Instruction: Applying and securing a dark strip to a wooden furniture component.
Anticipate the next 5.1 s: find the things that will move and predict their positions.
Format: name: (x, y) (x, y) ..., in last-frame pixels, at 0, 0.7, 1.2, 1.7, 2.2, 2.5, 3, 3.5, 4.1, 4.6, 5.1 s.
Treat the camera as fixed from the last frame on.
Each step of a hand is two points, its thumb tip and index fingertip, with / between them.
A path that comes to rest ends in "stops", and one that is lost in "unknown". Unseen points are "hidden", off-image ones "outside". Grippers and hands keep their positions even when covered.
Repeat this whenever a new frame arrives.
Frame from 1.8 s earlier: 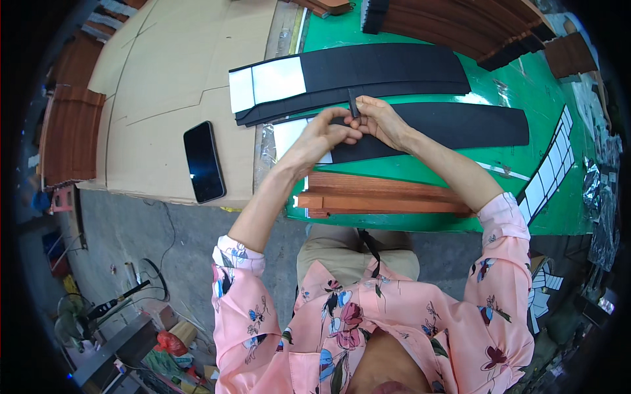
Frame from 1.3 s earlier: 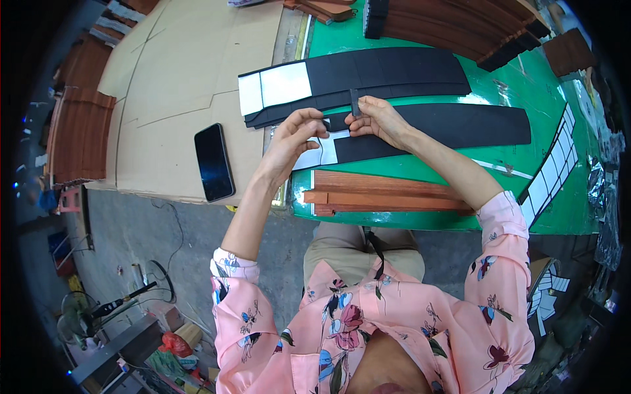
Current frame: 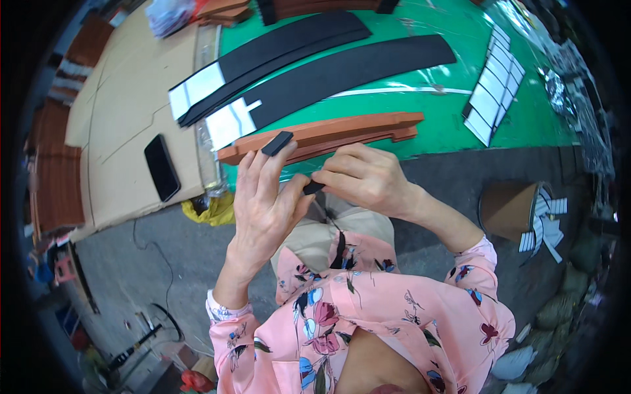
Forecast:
reddish-brown wooden panel: (325, 134) (316, 144) (315, 144) (318, 142) (318, 141) (318, 141) (319, 139) (322, 139) (320, 138) (322, 133) (310, 134)
small black foam pad: (313, 187) (412, 125) (404, 125) (404, 126) (403, 126) (407, 124) (404, 125) (403, 126) (404, 119) (410, 117) (413, 117)
small black foam pad: (277, 143) (371, 84) (376, 82) (377, 84) (376, 86) (377, 86) (378, 86) (379, 86) (395, 101) (394, 100) (389, 128)
left hand: (304, 197)/(302, 180) (389, 130)/(397, 81) (390, 127)/(390, 74) (391, 129)/(395, 77) (391, 129)/(390, 76) (390, 128)/(392, 76) (392, 130)/(397, 79) (393, 132)/(396, 79) (393, 128)/(388, 75) (392, 126)/(387, 75) (378, 152)/(384, 109)
right hand: (337, 187)/(324, 176) (426, 132)/(421, 116) (418, 130)/(413, 115) (417, 131)/(412, 116) (417, 130)/(414, 116) (421, 129)/(418, 113) (417, 128)/(413, 114) (416, 130)/(411, 116) (421, 125)/(419, 113) (423, 123)/(420, 108) (396, 136)/(383, 124)

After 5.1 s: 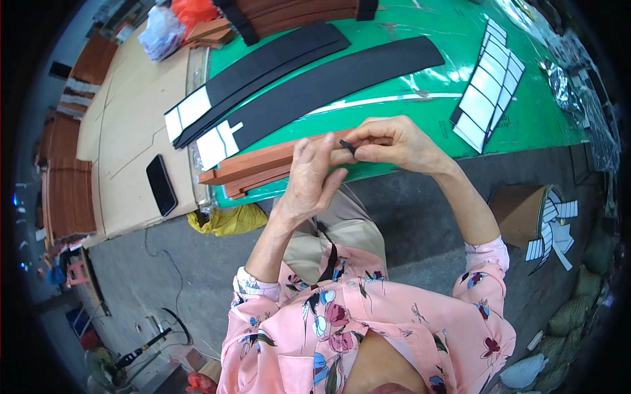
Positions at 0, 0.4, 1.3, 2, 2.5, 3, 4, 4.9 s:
reddish-brown wooden panel: (276, 157) (276, 157) (282, 154) (281, 152) (281, 151) (281, 154) (298, 155) (303, 153)
small black foam pad: (348, 147) (296, 195) (220, 175) (218, 176) (218, 176) (219, 176) (221, 175) (216, 179)
left hand: (342, 171)/(332, 130) (289, 219)/(259, 175) (220, 185)/(195, 155) (222, 185)/(196, 156) (222, 185)/(196, 156) (223, 185)/(208, 162) (209, 173)/(212, 171) (199, 179)/(210, 177)
right hand: (357, 154)/(345, 142) (304, 204)/(295, 190) (230, 179)/(218, 167) (228, 180)/(218, 170) (228, 179)/(217, 169) (229, 180)/(217, 166) (360, 119)/(366, 99) (406, 127)/(401, 132)

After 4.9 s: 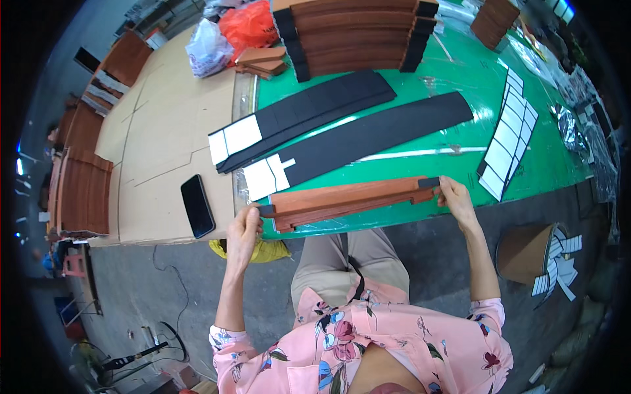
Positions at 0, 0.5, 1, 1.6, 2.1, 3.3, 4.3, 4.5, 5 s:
reddish-brown wooden panel: (350, 195) (349, 5) outside (359, 9) hidden hidden hidden hidden hidden
small black foam pad: (428, 182) (433, 73) outside hidden hidden hidden hidden hidden hidden
small black foam pad: (266, 211) (265, 100) (274, 16) hidden hidden hidden hidden hidden hidden
small black foam pad: hidden hidden hidden hidden hidden hidden (295, 177) (290, 169) (289, 109)
left hand: (248, 209)/(256, 208) (230, 45)/(223, 39) (268, 7)/(264, 10) (254, 17)/(245, 13) (273, 232)/(267, 215) (262, 190)/(261, 177) (268, 138)/(259, 124) (276, 138)/(264, 126) (272, 137)/(264, 126)
right hand: (441, 177)/(434, 182) (471, 36)/(471, 27) outside (454, 6)/(454, 4) (441, 184)/(439, 170) (338, 164)/(331, 153) (302, 183)/(299, 171) (291, 172)/(295, 162) (284, 114)/(292, 114)

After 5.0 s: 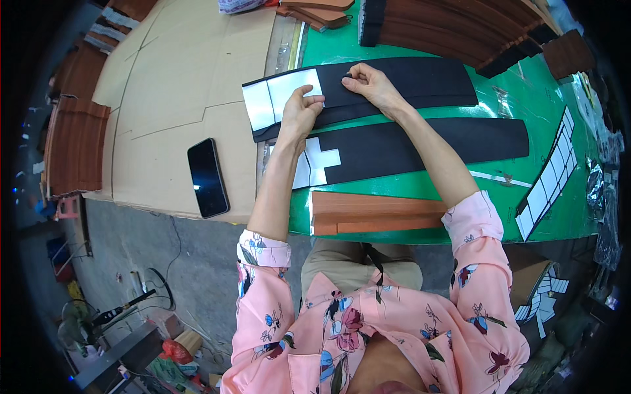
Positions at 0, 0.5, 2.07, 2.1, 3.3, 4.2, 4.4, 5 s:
small black foam pad: (348, 76) (348, 75) (347, 76) (347, 76) hidden (329, 201) (348, 250) (341, 265)
narrow black foam strip: hidden hidden hidden hidden hidden (268, 142) (326, 201) (305, 236)
left hand: (319, 105)/(309, 88) (323, 100)/(323, 80) (328, 110)/(323, 93) (328, 111)/(323, 93) (335, 102)/(341, 89) (314, 204)/(252, 154) (335, 246)/(290, 205) (331, 265)/(276, 231)
right hand: (341, 81)/(349, 82) (342, 79)/(351, 81) (341, 83)/(350, 81) (341, 83)/(350, 81) (348, 75)/(353, 75) (337, 209)/(341, 189) (348, 258)/(350, 234) (350, 269)/(349, 266)

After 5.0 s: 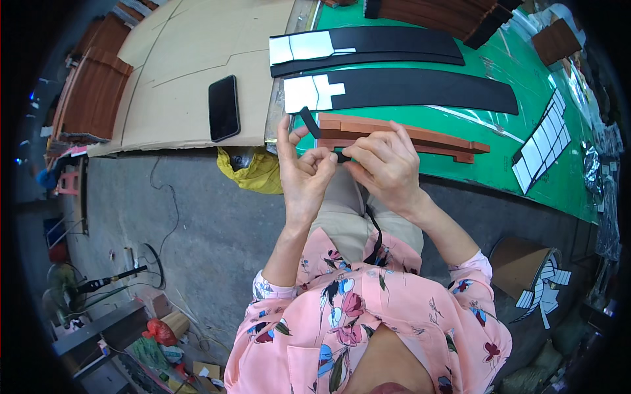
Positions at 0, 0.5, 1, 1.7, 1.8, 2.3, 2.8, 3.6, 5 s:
reddish-brown wooden panel: (410, 135) (410, 135) (420, 134) (415, 131) (414, 130) (412, 129) (410, 128) (406, 130) (441, 131)
small black foam pad: (342, 157) (350, 143) (337, 126) (332, 129) (332, 129) (332, 128) (332, 127) (329, 128) (332, 121)
narrow black foam strip: (310, 122) (275, 120) (317, 95) (319, 97) (318, 97) (319, 97) (319, 96) (324, 99) (478, 169)
left hand: (332, 157)/(284, 117) (301, 150)/(254, 123) (332, 140)/(290, 93) (332, 141)/(283, 91) (332, 140)/(282, 91) (332, 142)/(283, 91) (332, 140)/(284, 90) (331, 141)/(290, 87) (463, 163)/(450, 122)
right hand: (350, 168)/(350, 153) (357, 154)/(354, 139) (347, 134)/(343, 121) (344, 136)/(338, 122) (345, 136)/(338, 122) (343, 135)/(338, 121) (343, 135)/(338, 121) (347, 137)/(346, 125) (469, 181)/(475, 165)

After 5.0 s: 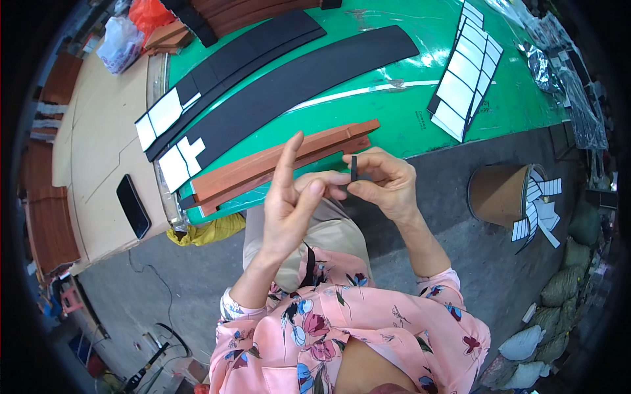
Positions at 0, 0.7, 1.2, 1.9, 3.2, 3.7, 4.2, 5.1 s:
narrow black foam strip: (354, 168) (369, 128) (363, 134) (359, 134) (364, 131) (365, 132) (367, 127) (371, 126)
left hand: (317, 183)/(292, 135) (348, 145)/(336, 96) (348, 144)/(331, 96) (346, 144)/(323, 94) (352, 143)/(354, 129) (352, 143)/(353, 130) (351, 146)/(358, 130) (245, 197)/(229, 178)
right hand: (346, 190)/(348, 166) (378, 137)/(377, 121) (376, 139)/(373, 126) (374, 136)/(369, 125) (380, 136)/(377, 122) (381, 137)/(378, 125) (378, 143)/(369, 129) (382, 142)/(382, 112)

